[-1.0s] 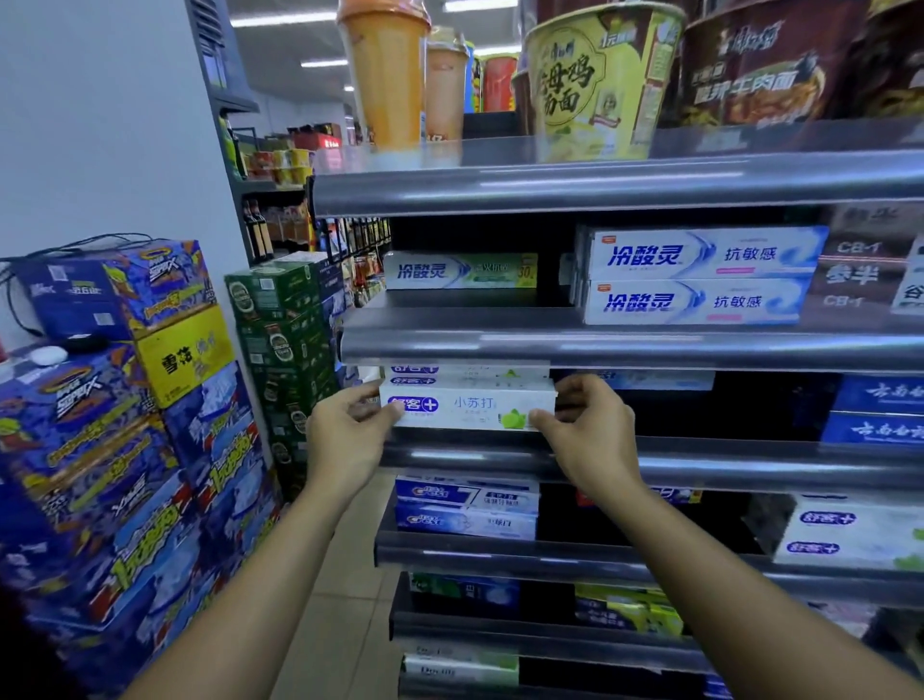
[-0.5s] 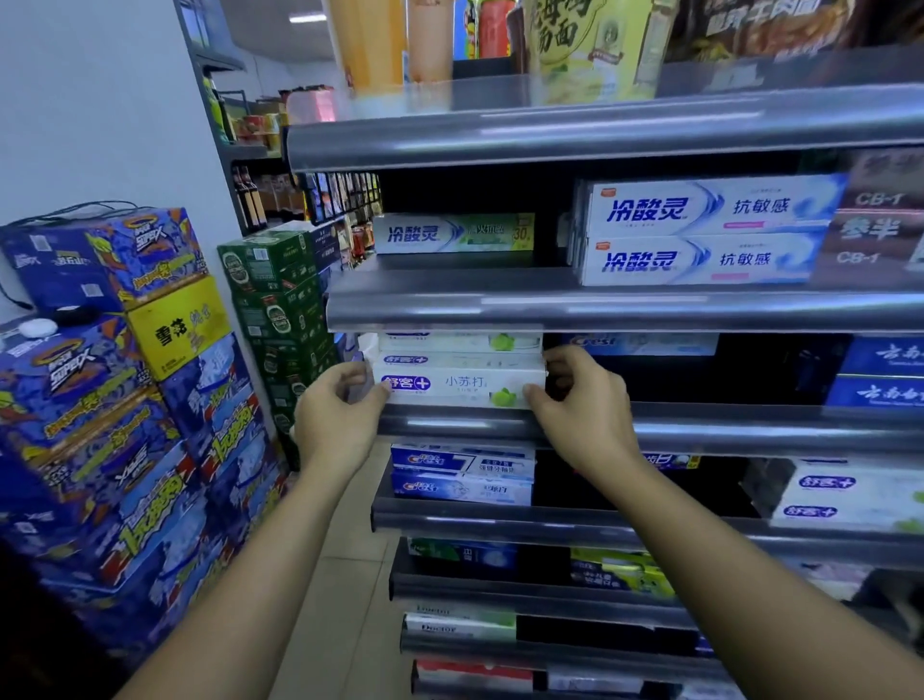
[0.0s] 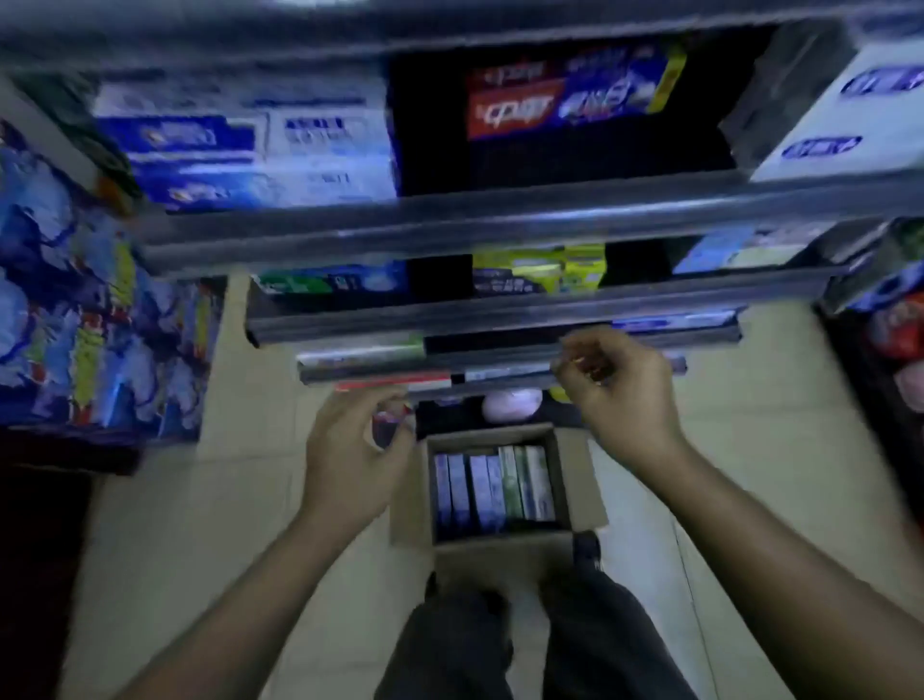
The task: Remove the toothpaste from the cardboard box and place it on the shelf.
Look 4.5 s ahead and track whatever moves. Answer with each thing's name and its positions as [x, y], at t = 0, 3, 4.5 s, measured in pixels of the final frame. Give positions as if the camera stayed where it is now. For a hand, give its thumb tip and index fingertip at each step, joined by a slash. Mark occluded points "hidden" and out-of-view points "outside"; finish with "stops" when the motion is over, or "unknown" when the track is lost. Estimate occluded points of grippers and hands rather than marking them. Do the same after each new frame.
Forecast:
white Saky toothpaste box: [540, 482] [587, 502] hidden
green and white toothpaste box: [523, 482] [519, 480] [48, 438]
left hand: [404, 420]/[406, 398] [518, 496]/[513, 504] outside
right hand: [562, 361]/[560, 350] [610, 504]/[619, 501] outside

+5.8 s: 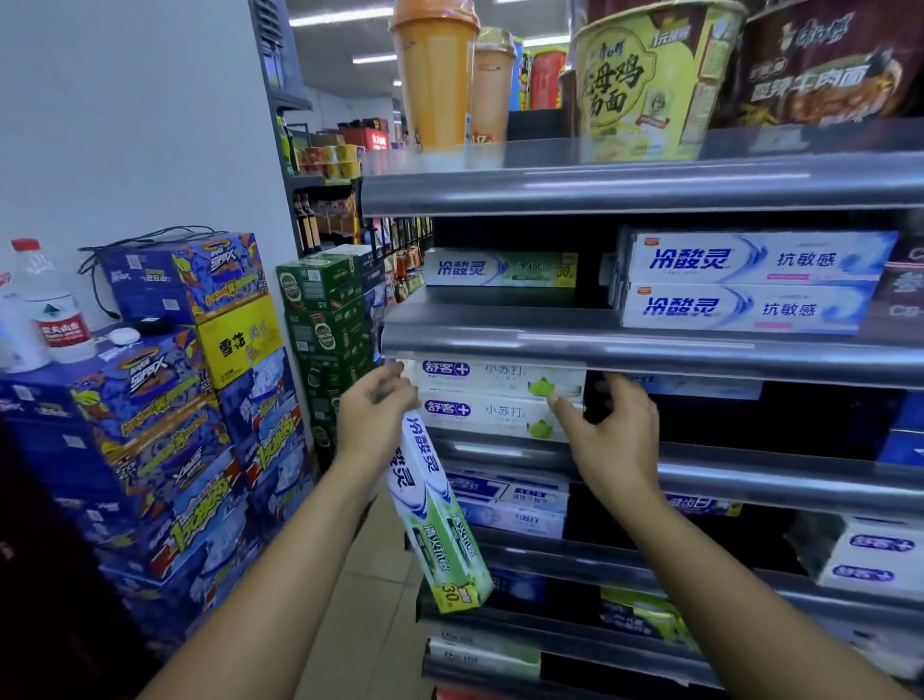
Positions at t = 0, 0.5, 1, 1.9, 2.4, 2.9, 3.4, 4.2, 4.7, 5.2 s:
green and white toothpaste box: [437, 512] [436, 416] [488, 283] [492, 298] hidden hidden hidden hidden hidden hidden
left hand: [413, 398]/[410, 371] [339, 331]/[329, 345] [389, 284]/[373, 259] [397, 286]/[381, 270] [513, 689]/[513, 685] outside outside outside outside outside
right hand: [554, 395]/[582, 390] [491, 499]/[528, 425] [558, 290]/[590, 251] [564, 293]/[590, 262] [617, 677]/[625, 662] outside outside outside outside outside

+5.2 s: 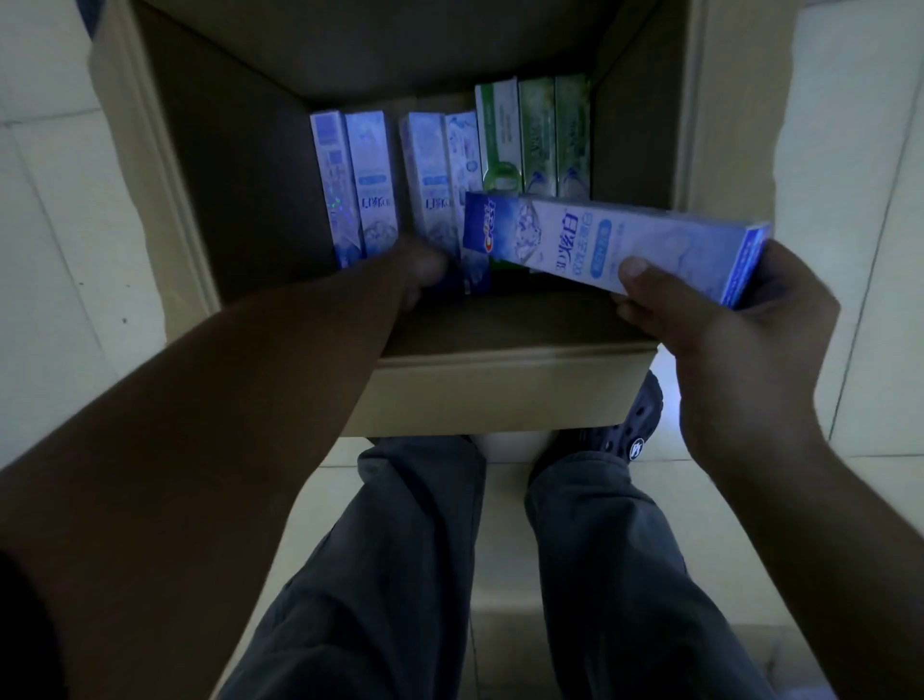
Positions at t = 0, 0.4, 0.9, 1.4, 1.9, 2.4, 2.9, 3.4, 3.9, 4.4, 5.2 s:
blue Crest toothpaste box: [614, 248] [615, 262] [618, 276] hidden hidden hidden hidden hidden hidden hidden hidden
left hand: [455, 266]/[431, 253] [472, 267]/[435, 247] [453, 239]/[422, 224] unknown
right hand: [635, 270]/[662, 244] [648, 286]/[676, 260] [650, 300]/[677, 278] unknown

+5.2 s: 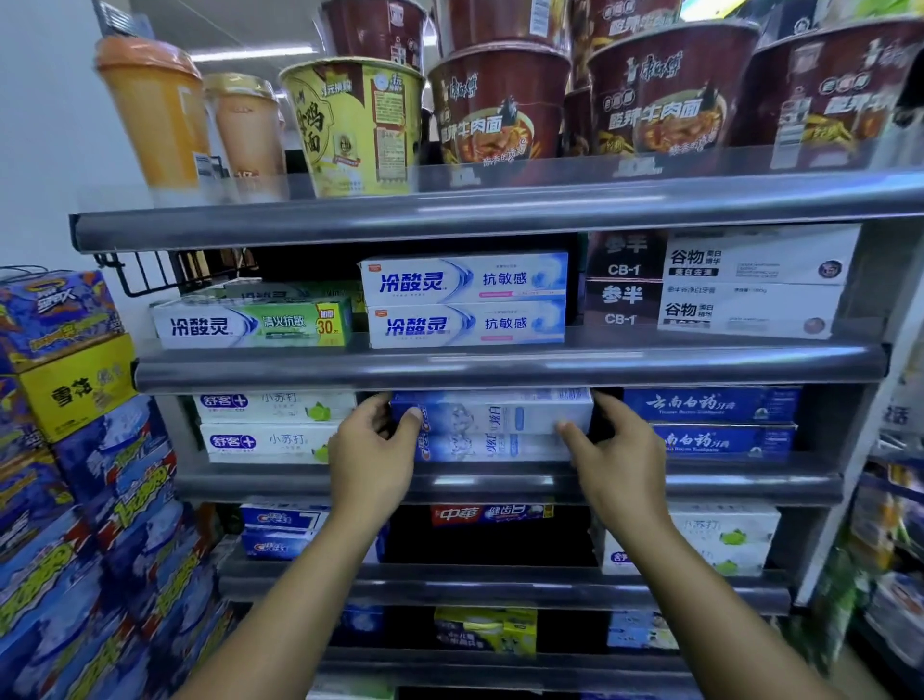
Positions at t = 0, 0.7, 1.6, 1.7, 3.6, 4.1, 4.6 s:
blue Crest toothpaste box: [494, 447] [485, 424] hidden hidden hidden hidden hidden
left hand: [416, 409]/[407, 393] [416, 401]/[406, 426] outside outside outside unknown
right hand: [563, 417]/[581, 395] [551, 398]/[569, 425] outside outside outside unknown

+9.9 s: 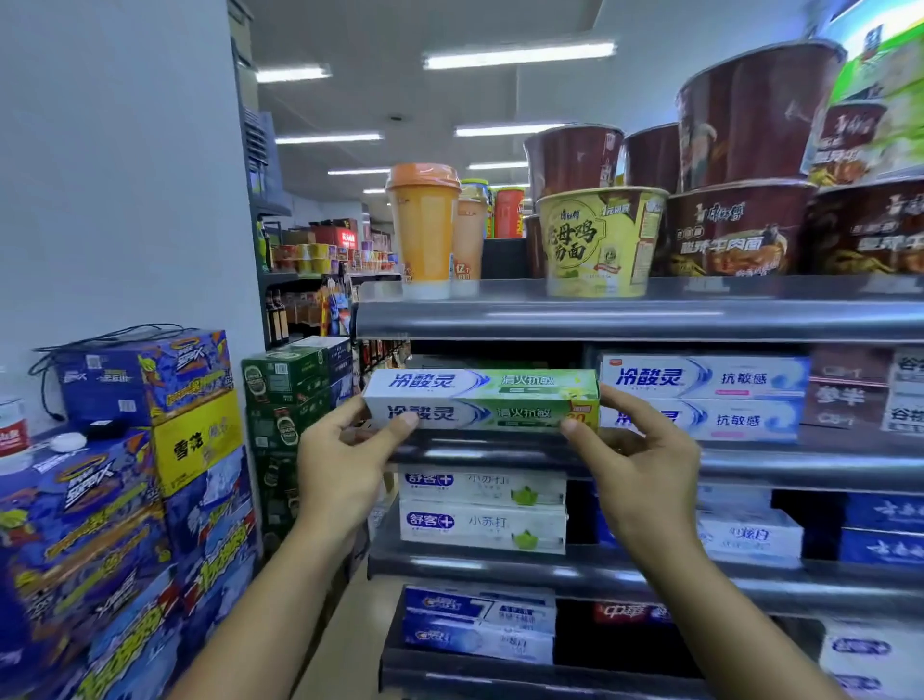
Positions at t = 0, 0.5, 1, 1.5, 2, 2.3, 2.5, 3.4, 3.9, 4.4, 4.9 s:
green and white toothpaste box: [481, 400] [474, 368] [471, 361] [475, 377] hidden hidden hidden hidden hidden hidden hidden
left hand: [413, 415]/[400, 395] [413, 367]/[390, 363] [414, 370]/[381, 372] [383, 548]/[370, 526] outside outside outside outside outside unknown
right hand: [564, 421]/[593, 387] [547, 375]/[547, 384] [549, 377]/[560, 389] [597, 562]/[600, 539] outside outside outside outside outside outside outside

